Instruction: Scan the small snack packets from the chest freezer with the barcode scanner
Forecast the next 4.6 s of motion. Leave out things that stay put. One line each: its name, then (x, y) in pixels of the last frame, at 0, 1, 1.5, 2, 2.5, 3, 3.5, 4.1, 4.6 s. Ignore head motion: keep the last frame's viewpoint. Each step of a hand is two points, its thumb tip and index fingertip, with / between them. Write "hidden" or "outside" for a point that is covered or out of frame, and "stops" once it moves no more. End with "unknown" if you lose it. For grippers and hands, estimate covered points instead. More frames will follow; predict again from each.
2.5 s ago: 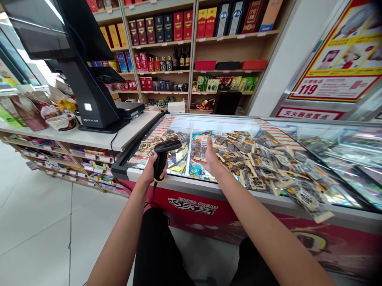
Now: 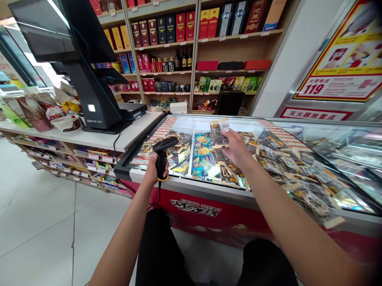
black and yellow barcode scanner: (162, 151) (171, 157) (158, 148) (160, 149) (164, 151) (164, 152) (170, 156) (155, 148) (160, 149)
small dark snack packet: (219, 132) (201, 139) (183, 139) (179, 139) hidden hidden hidden hidden hidden
small dark snack packet: hidden hidden hidden hidden (236, 165) (219, 138) (205, 138) (184, 139) (181, 139)
left hand: (157, 152)/(166, 159) (166, 154)/(176, 162) (152, 149)/(163, 160) (155, 151)/(165, 161) (159, 152)/(170, 159) (160, 152)/(170, 160) (164, 154)/(174, 163) (151, 151)/(162, 162) (155, 151)/(165, 160)
right hand: (220, 131)/(217, 132) (203, 134)/(205, 128) (178, 141)/(184, 138) (181, 142)/(182, 136) (242, 176)/(230, 160) (224, 130)/(209, 136) (208, 132)/(196, 136) (187, 136)/(186, 139) (185, 139)/(186, 132)

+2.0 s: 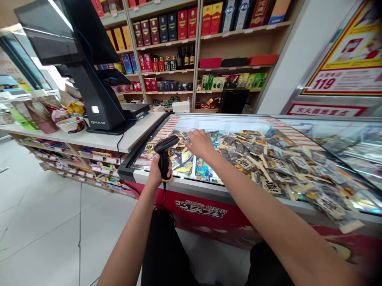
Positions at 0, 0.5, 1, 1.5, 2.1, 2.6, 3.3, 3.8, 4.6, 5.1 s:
black and yellow barcode scanner: (164, 150) (168, 152) (168, 153) (174, 156) (159, 149) (164, 150) (167, 152) (167, 151) (170, 153) (165, 149)
small dark snack packet: hidden (242, 165) (225, 137) (210, 138) (188, 139) (184, 139) hidden hidden hidden hidden
small dark snack packet: hidden hidden hidden hidden hidden hidden (224, 137) (208, 132) (200, 144) (187, 134)
left hand: (159, 152)/(169, 161) (163, 153)/(174, 159) (164, 153)/(174, 161) (168, 154)/(178, 164) (155, 152)/(166, 162) (159, 152)/(169, 161) (162, 153)/(170, 160) (161, 152)/(171, 160) (166, 151)/(174, 161) (158, 150)/(168, 159)
right hand: (185, 142)/(186, 136) (249, 177)/(236, 160) (230, 129)/(214, 135) (213, 131)/(200, 136) (191, 136)/(190, 139) (189, 138)/(190, 131) (218, 145)/(229, 129) (199, 140)/(200, 132) (194, 148)/(195, 141) (187, 134)/(190, 132)

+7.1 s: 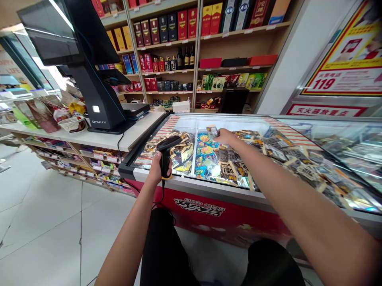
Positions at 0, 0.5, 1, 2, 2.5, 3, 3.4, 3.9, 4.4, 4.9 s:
black and yellow barcode scanner: (166, 150) (168, 152) (174, 156) (161, 149) (164, 149) (165, 150) (166, 150) (171, 153) (168, 151) (163, 148)
small dark snack packet: (213, 132) (196, 140) (199, 140) (179, 137) hidden hidden hidden hidden hidden hidden
small dark snack packet: hidden hidden hidden hidden hidden (219, 152) (210, 136) (200, 134) (197, 136) (175, 137)
left hand: (162, 151)/(170, 157) (162, 152)/(172, 161) (169, 153)/(178, 162) (155, 150)/(166, 156) (159, 151)/(170, 157) (161, 151)/(171, 158) (161, 152)/(170, 159) (166, 152)/(176, 159) (163, 151)/(172, 159) (157, 151)/(168, 157)
right hand: (213, 141)/(215, 137) (202, 127)/(187, 134) (205, 128)/(195, 129) (174, 141)/(184, 136) (195, 140)/(201, 135) (212, 158)/(225, 156) (206, 135)/(206, 134) (204, 127)/(196, 131) (201, 129)/(192, 132) (172, 140)/(172, 133)

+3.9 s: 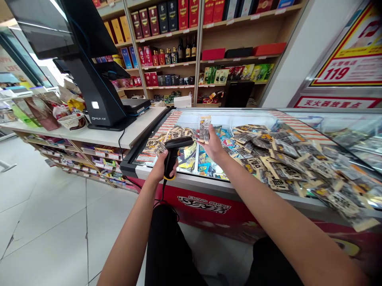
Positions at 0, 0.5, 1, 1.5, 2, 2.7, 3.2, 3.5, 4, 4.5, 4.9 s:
black and yellow barcode scanner: (174, 149) (170, 147) (165, 145) (168, 146) (168, 147) (179, 154) (170, 149) (161, 145) (164, 146) (168, 148) (168, 147)
small dark snack packet: (204, 130) (201, 131) (178, 133) hidden hidden hidden hidden hidden hidden hidden hidden
small dark snack packet: hidden hidden hidden (221, 146) (219, 139) (211, 135) (208, 135) (187, 127) (178, 128) hidden hidden
left hand: (169, 149)/(179, 156) (165, 148)/(175, 156) (159, 148)/(171, 154) (163, 147)/(172, 157) (164, 147)/(173, 154) (172, 152)/(182, 161) (164, 149)/(175, 157) (155, 147)/(168, 155) (159, 148)/(172, 152) (162, 149)/(171, 159) (162, 149)/(173, 156)
right hand: (209, 122)/(200, 126) (205, 123)/(195, 127) (175, 136)/(174, 129) (215, 151)/(224, 146) (212, 146)/(220, 138) (215, 119)/(206, 127) (213, 122)/(202, 131) (187, 128)/(188, 127) (179, 123)/(178, 126) (230, 143)/(236, 143) (233, 178)/(234, 160)

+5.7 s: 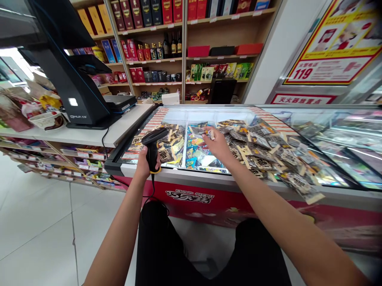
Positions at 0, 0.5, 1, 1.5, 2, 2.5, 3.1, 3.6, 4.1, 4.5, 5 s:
black and yellow barcode scanner: (153, 143) (157, 146) (167, 152) (154, 144) (155, 144) (155, 146) (158, 146) (165, 150) (158, 146) stops
small dark snack packet: (202, 131) (193, 131) (194, 132) (179, 142) (179, 142) hidden hidden hidden hidden hidden hidden
small dark snack packet: hidden hidden hidden hidden hidden (229, 159) (206, 130) (197, 132) (188, 132) (182, 132) hidden
left hand: (146, 144)/(160, 149) (151, 146)/(163, 154) (161, 149)/(167, 161) (149, 144)/(161, 151) (149, 145)/(161, 151) (149, 146)/(161, 152) (152, 146)/(163, 154) (160, 148)/(165, 159) (152, 145)/(162, 155) (152, 145)/(163, 154) (152, 146)/(164, 153)
right hand: (201, 135)/(200, 130) (196, 126)/(198, 127) (195, 127)/(199, 126) (186, 140)/(189, 134) (181, 149)/(177, 148) (237, 166)/(221, 153) (214, 121)/(195, 125) (202, 126)/(192, 126) unknown

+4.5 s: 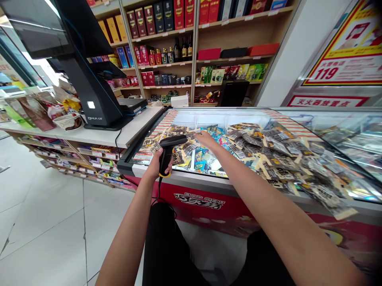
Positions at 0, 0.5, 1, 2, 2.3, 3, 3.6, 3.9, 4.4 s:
black and yellow barcode scanner: (169, 148) (169, 148) (169, 148) (170, 149) (178, 154) (179, 156) (178, 155) (174, 152) (167, 147)
small dark snack packet: hidden hidden (232, 150) (213, 136) (207, 137) (206, 140) (209, 139) (209, 138) (191, 139)
left hand: (163, 147)/(173, 156) (163, 148)/(174, 155) (163, 148)/(174, 156) (165, 149)/(175, 157) (172, 152)/(180, 161) (173, 154)/(179, 162) (173, 152)/(177, 163) (168, 150)/(174, 161) (161, 147)/(172, 153)
right hand: (192, 133)/(194, 133) (220, 147)/(225, 143) (226, 158)/(235, 147) (216, 124)/(215, 124) (210, 125)/(208, 124) (209, 129)/(208, 128) (214, 129)/(212, 128) (213, 130)/(214, 128) (198, 133)/(198, 130)

